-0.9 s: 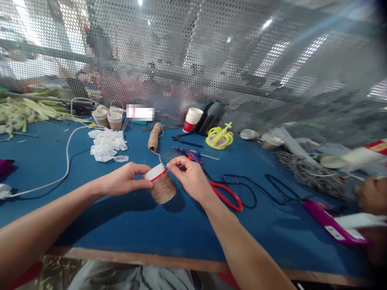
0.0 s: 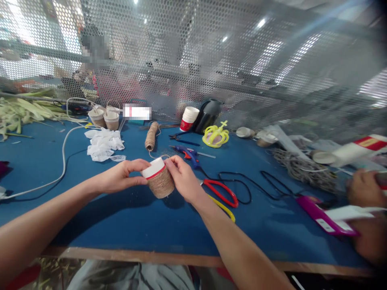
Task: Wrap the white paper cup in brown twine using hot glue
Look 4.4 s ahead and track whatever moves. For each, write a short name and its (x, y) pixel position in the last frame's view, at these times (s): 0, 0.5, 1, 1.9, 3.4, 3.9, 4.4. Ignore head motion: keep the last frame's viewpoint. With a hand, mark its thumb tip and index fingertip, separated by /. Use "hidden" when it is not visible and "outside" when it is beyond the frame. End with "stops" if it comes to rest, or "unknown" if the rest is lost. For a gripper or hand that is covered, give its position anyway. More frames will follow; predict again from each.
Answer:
twine-wrapped paper cup: (159, 179) (153, 179) (153, 178) (157, 175) (163, 171) (159, 171) (155, 170)
blue hot glue gun: (189, 154) (189, 154) (189, 154) (189, 154) (182, 150) (187, 144) (182, 166)
brown twine strand: (162, 157) (158, 159) (158, 158) (146, 157) hidden hidden hidden
left hand: (149, 182)/(155, 179) (158, 186)/(157, 183) (157, 184)/(157, 183) (155, 178)/(157, 177) (154, 177)/(153, 179) (153, 175)/(154, 176) (152, 173)/(153, 174)
right hand: (166, 159)/(165, 167) (160, 165)/(159, 170) (160, 165)/(161, 169) (179, 150)/(180, 152) (180, 148)/(182, 153) (188, 156)/(189, 153) (178, 177)/(183, 185)

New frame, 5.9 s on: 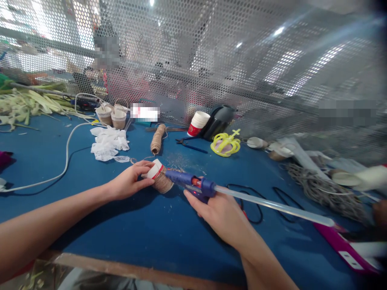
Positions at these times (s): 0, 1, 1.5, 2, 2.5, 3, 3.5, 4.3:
blue hot glue gun: (192, 183) (194, 178) (187, 188) (194, 180) (194, 178) (184, 187) (193, 177) (195, 177)
right hand: (188, 188)/(183, 189) (188, 190)/(193, 206) (182, 196)/(182, 202) (187, 189)/(190, 202) (186, 186)/(190, 198) (180, 196)/(183, 206) (187, 184)/(189, 194) (186, 184)/(190, 194)

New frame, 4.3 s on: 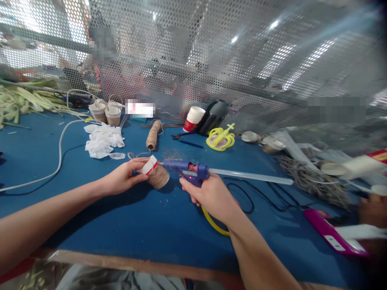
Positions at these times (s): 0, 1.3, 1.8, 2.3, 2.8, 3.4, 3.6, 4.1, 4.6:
twine-wrapped paper cup: (156, 173) (156, 170) (156, 171) (159, 177) (161, 179) stops
blue hot glue gun: (189, 170) (193, 150) (191, 158) stops
brown twine strand: hidden hidden hidden (144, 152) (169, 156) (167, 161) (166, 161) (171, 158) (170, 159)
left hand: (150, 176)/(154, 176) (149, 173)/(150, 173) (149, 174)/(153, 173) (151, 178)/(154, 176) (152, 180)/(158, 175) (152, 183)/(158, 181) (153, 184)/(157, 184) (152, 185)/(155, 184) (151, 191)/(157, 179)
right hand: (181, 178)/(185, 187) (187, 149)/(191, 159) (173, 146)/(178, 156) (150, 157)/(151, 160) (170, 155)/(173, 162) (170, 159)/(171, 165) (168, 160)/(170, 166) (169, 160)/(170, 168) (170, 161)/(173, 171)

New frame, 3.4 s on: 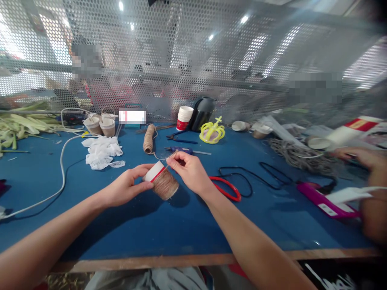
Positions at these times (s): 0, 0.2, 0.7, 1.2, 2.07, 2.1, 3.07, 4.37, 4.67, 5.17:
twine-wrapped paper cup: (163, 181) (163, 182) (163, 181) (162, 181) (156, 185) (156, 185) (153, 187) (170, 193) (164, 183) (160, 180)
brown twine strand: (164, 162) (164, 162) (168, 158) (168, 160) (163, 160) (163, 160) (158, 163) (142, 172) (145, 168) hidden
left hand: (155, 184)/(160, 181) (155, 185)/(159, 184) (154, 186)/(158, 185) (155, 192)/(158, 180) (159, 192)/(156, 189) (159, 192)/(156, 189) (159, 187)/(157, 188) (157, 199)/(157, 200) (157, 187)/(156, 186) (155, 185)/(155, 183)
right hand: (167, 159)/(169, 164) (166, 160)/(168, 166) (167, 161)/(169, 168) (168, 161)/(172, 170) (163, 170)/(165, 176) (163, 170)/(165, 176) (156, 176)/(157, 181) unknown

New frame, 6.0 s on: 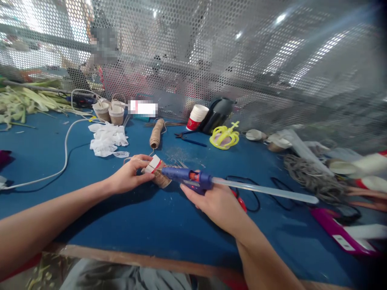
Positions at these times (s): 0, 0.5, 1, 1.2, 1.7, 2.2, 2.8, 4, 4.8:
blue hot glue gun: (190, 177) (190, 178) (192, 176) (195, 173) (196, 173) (197, 173) (189, 180) (197, 170) (200, 170)
right hand: (183, 184)/(182, 185) (185, 186)/(180, 186) (186, 182)/(182, 184) (186, 182)/(184, 184) (188, 181)/(194, 193) (188, 182)/(199, 195) (184, 186)/(183, 193) (188, 179)/(197, 191) (189, 180)/(200, 192)

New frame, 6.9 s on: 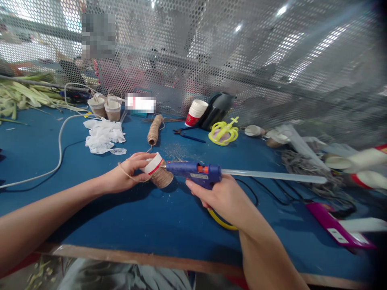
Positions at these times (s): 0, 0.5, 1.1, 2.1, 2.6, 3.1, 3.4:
twine-wrapped paper cup: (159, 172) (159, 172) (156, 165) (159, 171) (164, 179) stops
blue hot glue gun: (198, 172) (200, 167) (198, 145) (190, 149) stops
brown twine strand: hidden hidden hidden (159, 146) (171, 147) stops
left hand: (151, 175)/(157, 172) (150, 175)/(156, 172) (150, 167)/(154, 162) (152, 173)/(155, 169) (154, 181)/(161, 177) stops
right hand: (187, 181)/(198, 195) (186, 177)/(195, 191) (191, 143)/(194, 154) (161, 153)/(162, 158) (169, 159)/(172, 165) (171, 159)/(174, 166) (171, 158)/(174, 167)

